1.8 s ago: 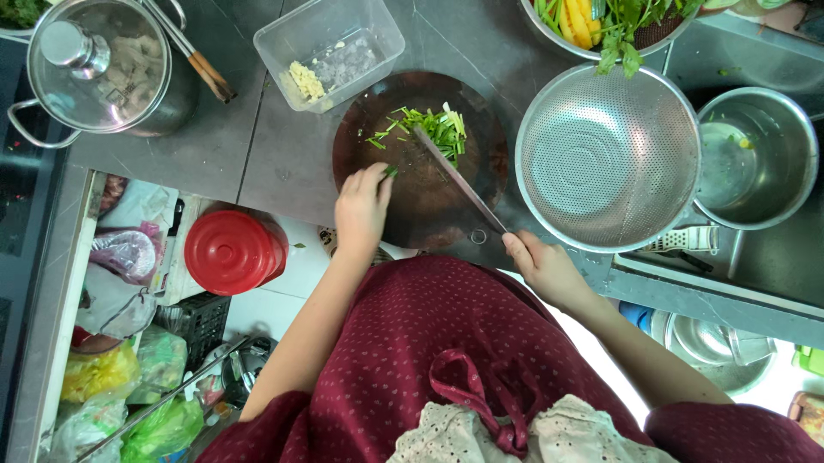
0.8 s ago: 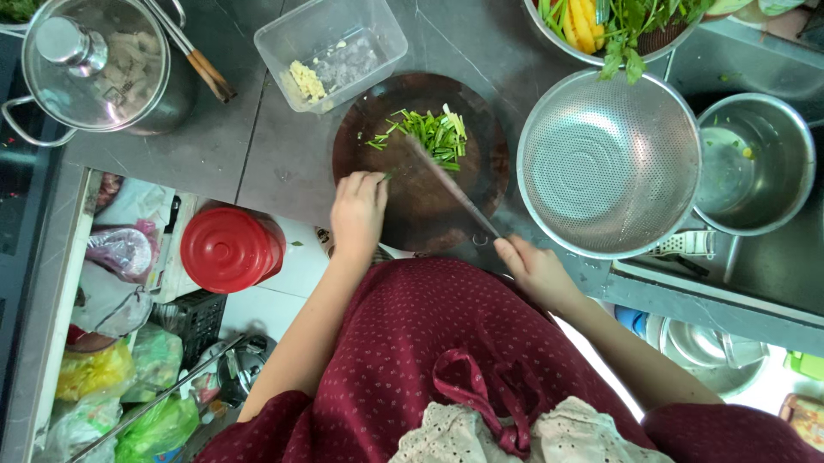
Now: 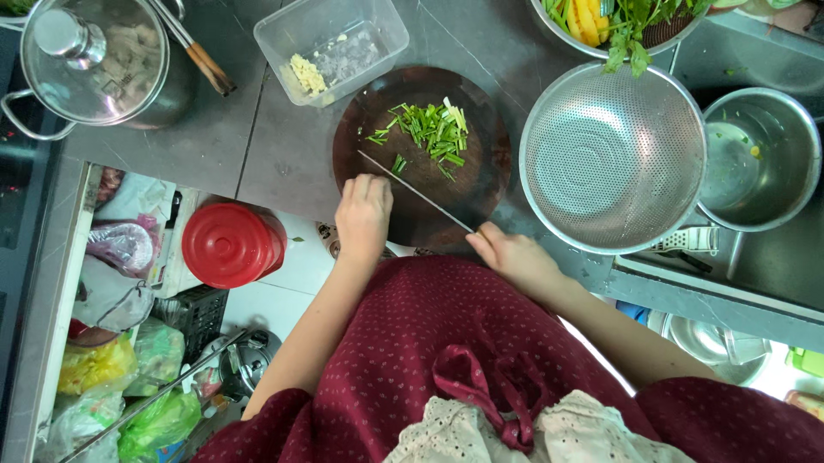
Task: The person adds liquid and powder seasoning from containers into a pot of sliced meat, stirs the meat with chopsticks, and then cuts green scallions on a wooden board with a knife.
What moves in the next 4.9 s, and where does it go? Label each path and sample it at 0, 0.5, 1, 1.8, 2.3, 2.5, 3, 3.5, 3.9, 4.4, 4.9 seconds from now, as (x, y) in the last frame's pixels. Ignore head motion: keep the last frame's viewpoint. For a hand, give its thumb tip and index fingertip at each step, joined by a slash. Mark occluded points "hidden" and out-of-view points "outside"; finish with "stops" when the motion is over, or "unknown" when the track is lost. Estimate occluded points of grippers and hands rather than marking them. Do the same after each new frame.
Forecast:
cleaver knife with wooden handle: (438, 208) (454, 200) (437, 204) (447, 193) (464, 209) (474, 216) (476, 213) (490, 213) (481, 201) (454, 190) (430, 87)
green scallion pieces: (420, 136) (417, 139) (418, 136) (413, 147) (412, 144) (412, 144) (412, 144) (432, 145) (447, 151) (431, 135) (376, 48)
left hand: (385, 186)/(383, 183) (385, 170)/(379, 163) (390, 182)/(388, 178) (367, 168)/(365, 148) (411, 196)/(441, 178) (389, 186)/(416, 145) (403, 186)/(449, 162) (402, 148)/(377, 117) (440, 140)/(405, 108) (416, 96)/(405, 70) outside
right hand: (473, 242)/(485, 240) (492, 243)/(499, 245) (471, 241)/(484, 239) (482, 240)/(474, 240) (493, 233)/(462, 248) (507, 239)/(475, 257) (505, 268)/(508, 224) (511, 264)/(512, 241) (500, 253)/(496, 237) (480, 239)/(456, 227) (446, 122)/(422, 117)

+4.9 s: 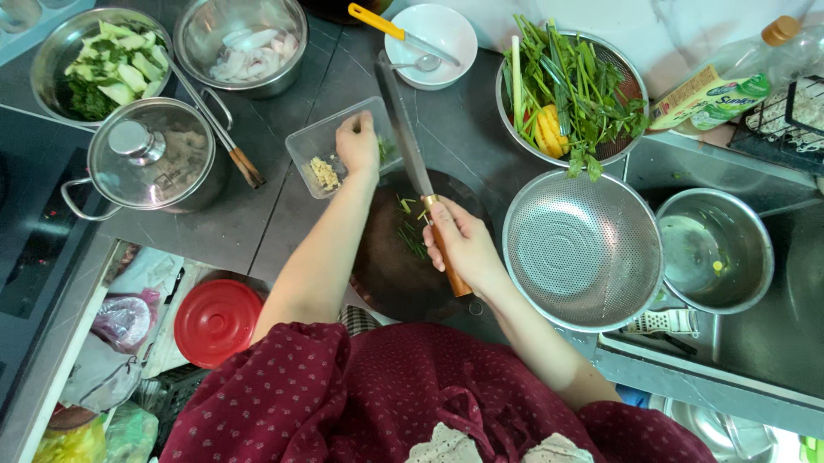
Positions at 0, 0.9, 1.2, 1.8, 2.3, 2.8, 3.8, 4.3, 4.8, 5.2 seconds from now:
cleaver knife with wooden handle: (422, 180) (409, 220) (408, 222) (428, 216) (464, 234) (473, 281) (473, 293) (451, 299) (412, 167) (412, 174)
green scallion pieces: (382, 149) (377, 142) (374, 149) (374, 149) (374, 149) (374, 149) (408, 253) (410, 262) (373, 134) (374, 132)
left hand: (364, 110)/(361, 109) (315, 106)/(350, 87) (313, 105)/(349, 95) (354, 115)/(360, 111) (383, 120)/(376, 88) (405, 214)/(417, 194) (401, 269)/(404, 239) (407, 267)/(398, 246) (356, 150)/(356, 103) (362, 155)/(382, 106)
right hand: (435, 207)/(417, 202) (431, 243)/(414, 243) (433, 246)/(414, 241) (445, 235)/(431, 240) (481, 266)/(464, 257) (500, 330)/(498, 311) (510, 322)/(488, 328) (482, 321)/(458, 332) (432, 185)/(419, 200) (437, 189)/(418, 202)

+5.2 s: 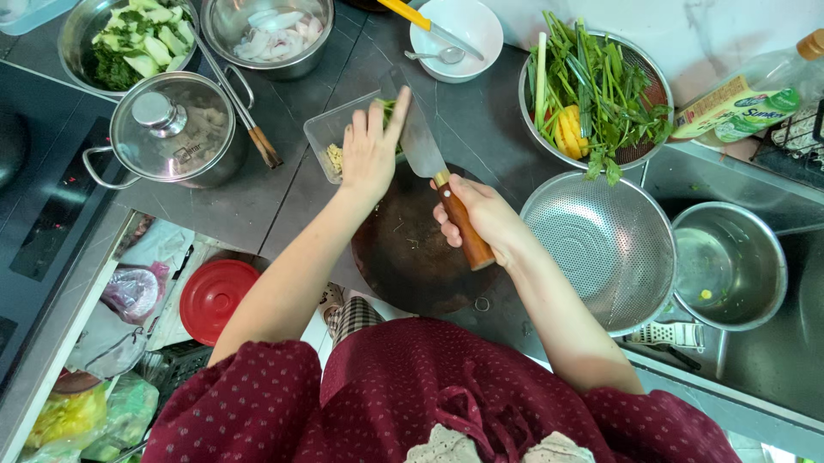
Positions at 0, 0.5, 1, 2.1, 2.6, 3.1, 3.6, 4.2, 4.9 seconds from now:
cleaver knife with wooden handle: (430, 159) (451, 162) (477, 150) (481, 208) (484, 215) (490, 217) (486, 214) (464, 226) (464, 225)
green scallion pieces: (388, 113) (388, 113) (388, 113) (394, 136) (403, 132) (396, 130) (401, 127) (389, 134) (389, 134)
left hand: (380, 138)/(404, 89) (406, 133)/(425, 92) (395, 110)/(383, 85) (382, 105)/(378, 104) (399, 131)/(392, 111) (393, 112)/(391, 102) (398, 116)/(384, 103) (346, 86)/(379, 88) (395, 232)/(393, 220)
right hand: (454, 176)/(434, 188) (473, 181)/(451, 191) (501, 177)/(477, 188) (500, 243)/(479, 236) (503, 246)/(483, 238) (506, 247)/(484, 239) (498, 260)/(488, 245) (481, 278)/(489, 246) (464, 274)/(466, 247)

